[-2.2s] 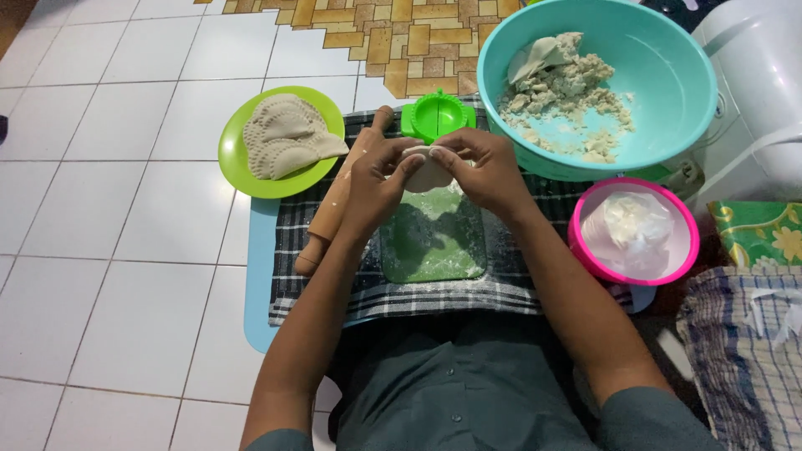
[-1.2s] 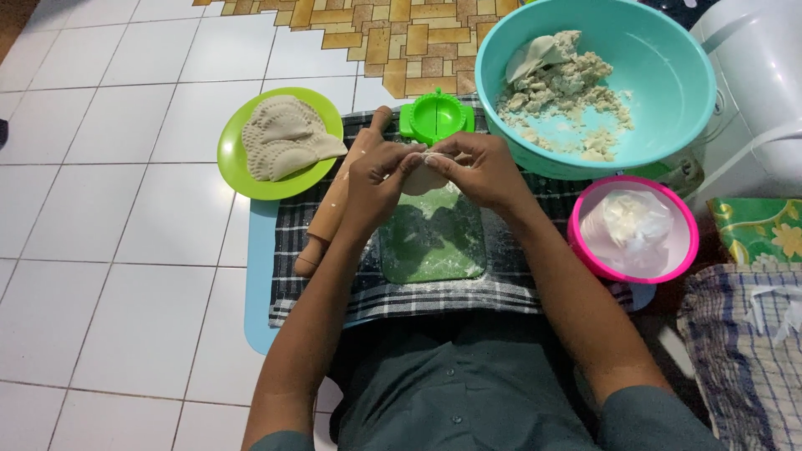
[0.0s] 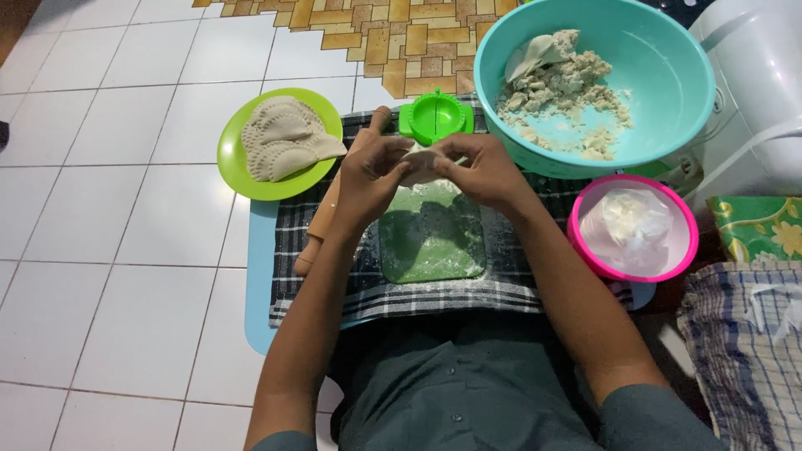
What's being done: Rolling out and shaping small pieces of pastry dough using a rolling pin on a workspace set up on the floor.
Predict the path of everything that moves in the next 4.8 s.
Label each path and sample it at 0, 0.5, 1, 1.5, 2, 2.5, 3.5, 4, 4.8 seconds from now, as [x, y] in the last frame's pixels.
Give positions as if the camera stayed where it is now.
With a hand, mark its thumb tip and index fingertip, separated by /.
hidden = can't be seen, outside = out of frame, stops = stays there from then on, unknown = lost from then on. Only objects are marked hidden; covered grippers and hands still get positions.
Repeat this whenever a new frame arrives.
small flattened piece of dough: [422, 165] [423, 160] [424, 165] [429, 155] [434, 154] [435, 161] [425, 171] [422, 173] [431, 163]
left hand: [411, 162]/[412, 138] [420, 163]/[409, 126] [426, 169]/[412, 128] [424, 164]/[409, 126] [423, 170]/[405, 129] [413, 158]/[416, 134] [411, 156]/[415, 147] [417, 156]/[422, 148] [420, 168]/[415, 137]
right hand: [432, 163]/[431, 154] [429, 156]/[431, 156] [436, 154]/[434, 153] [439, 142]/[439, 144] [447, 129]/[440, 131] [445, 138]/[440, 141] [436, 151]/[432, 150] [432, 150]/[428, 148] [428, 159]/[430, 143]

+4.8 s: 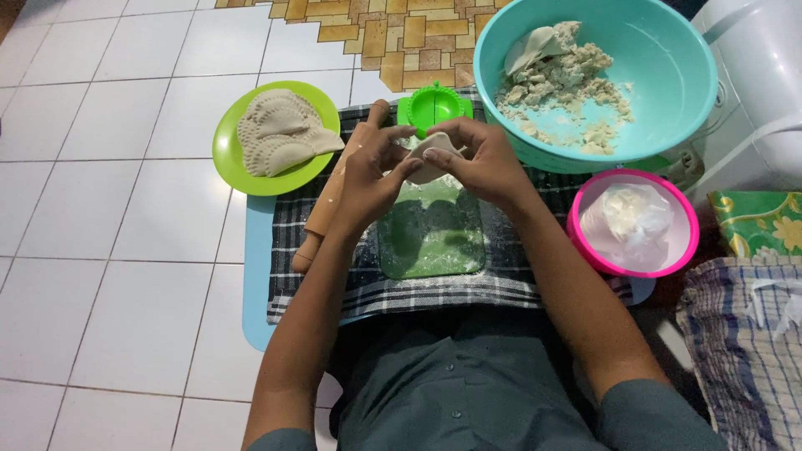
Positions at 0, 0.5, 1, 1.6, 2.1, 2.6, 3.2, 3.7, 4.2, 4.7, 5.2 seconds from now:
small flattened piece of dough: [430, 158] [423, 155] [425, 157] [425, 162] [400, 170] [343, 146] [355, 153] stops
left hand: [419, 163]/[413, 131] [407, 150]/[411, 148] [420, 157]/[416, 130] [400, 140]/[410, 124] [334, 131]/[373, 107] [289, 130]/[349, 109] [315, 136]/[364, 122] [320, 137]/[364, 124] stops
right hand: [426, 154]/[428, 137] [428, 162]/[431, 156] [438, 143]/[437, 141] [435, 146]/[424, 137] [406, 135]/[407, 110] [416, 188]/[419, 166] [408, 189]/[409, 177] [410, 183]/[415, 180] [421, 187]/[436, 186] [441, 197]/[443, 191] [452, 178]/[461, 182]

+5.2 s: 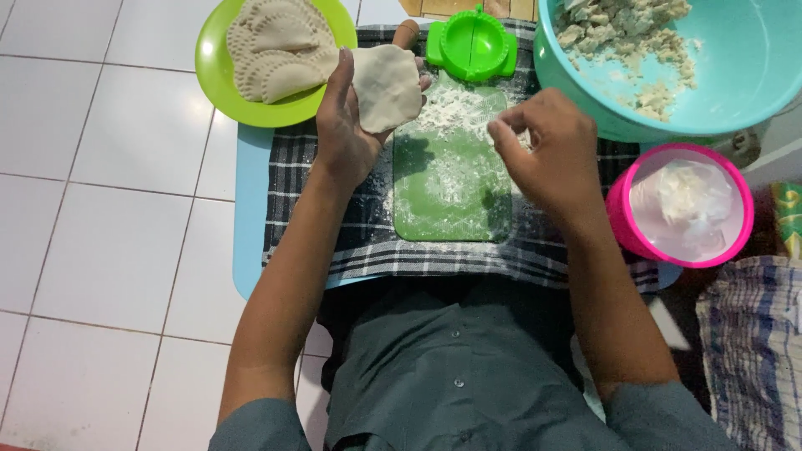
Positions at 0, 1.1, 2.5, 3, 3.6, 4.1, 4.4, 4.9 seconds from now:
right hand: [497, 128]/[506, 134] [478, 132]/[498, 129] [435, 106]/[442, 94] [436, 108]/[452, 109] [441, 165]/[454, 167] [431, 178]/[436, 168] [430, 173]/[438, 173] [440, 198]/[424, 174]

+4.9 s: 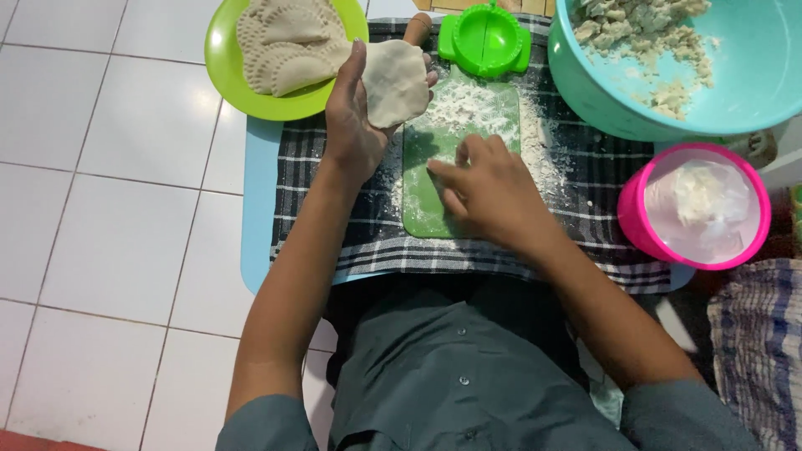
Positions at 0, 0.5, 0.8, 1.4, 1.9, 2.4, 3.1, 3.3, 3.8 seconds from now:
small flattened piece of dough: [396, 83] [394, 84] [401, 89] [399, 87] [399, 90] [400, 91] [405, 95] [400, 93] [430, 97]
left hand: [355, 50]/[411, 44] [353, 52]/[408, 44] [362, 55]/[415, 45] [358, 54]/[414, 44] [359, 57]/[416, 47] [360, 58]/[415, 45] [368, 60]/[419, 48] [360, 59]/[415, 43] [392, 67]/[427, 20]
right hand: [450, 192]/[434, 167] [428, 236]/[436, 179] [442, 211]/[465, 159] [416, 232]/[427, 172] [445, 226]/[456, 179] [458, 238]/[471, 189] [432, 205]/[455, 156] [455, 255]/[466, 203] [493, 203]/[497, 162]

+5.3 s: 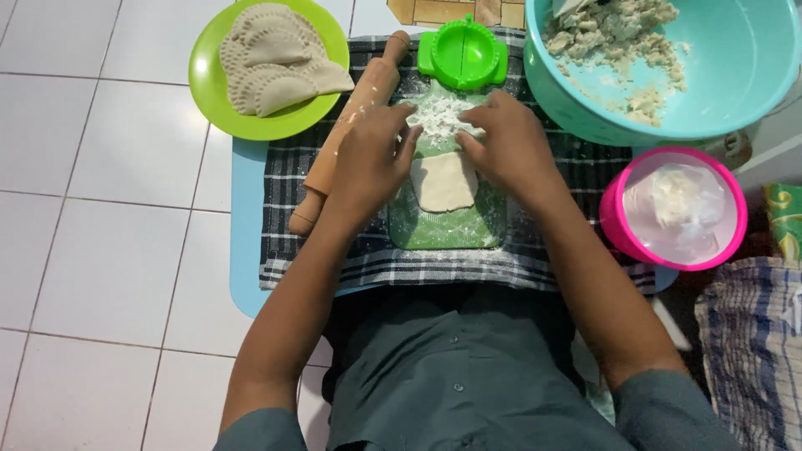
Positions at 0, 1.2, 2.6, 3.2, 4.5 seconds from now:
left hand: [418, 130]/[417, 111] [410, 118]/[401, 92] [396, 104]/[386, 77] [395, 105]/[383, 76] [389, 101]/[379, 74]
right hand: [466, 136]/[463, 123] [466, 169]/[473, 164] [396, 206]/[402, 197] [389, 197]/[381, 188] [396, 209]/[402, 203]

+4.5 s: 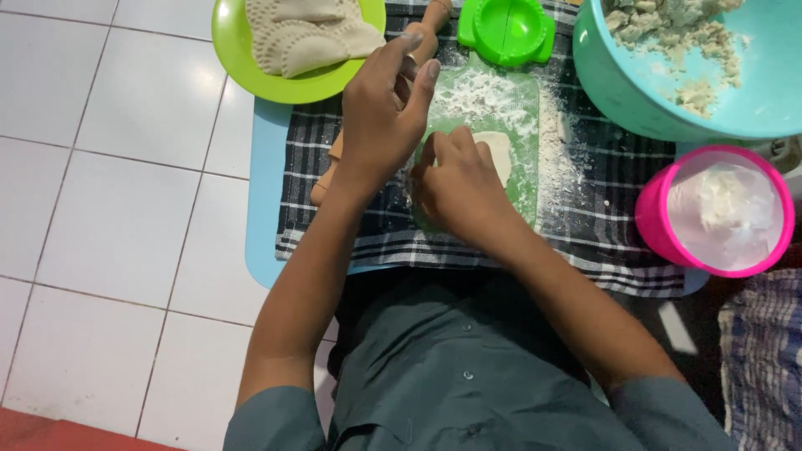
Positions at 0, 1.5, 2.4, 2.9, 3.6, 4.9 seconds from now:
right hand: [420, 188]/[426, 183] [432, 189]/[433, 185] [481, 132]/[504, 146] [441, 226]/[458, 161] [519, 124]/[523, 112] [492, 127]/[500, 122]

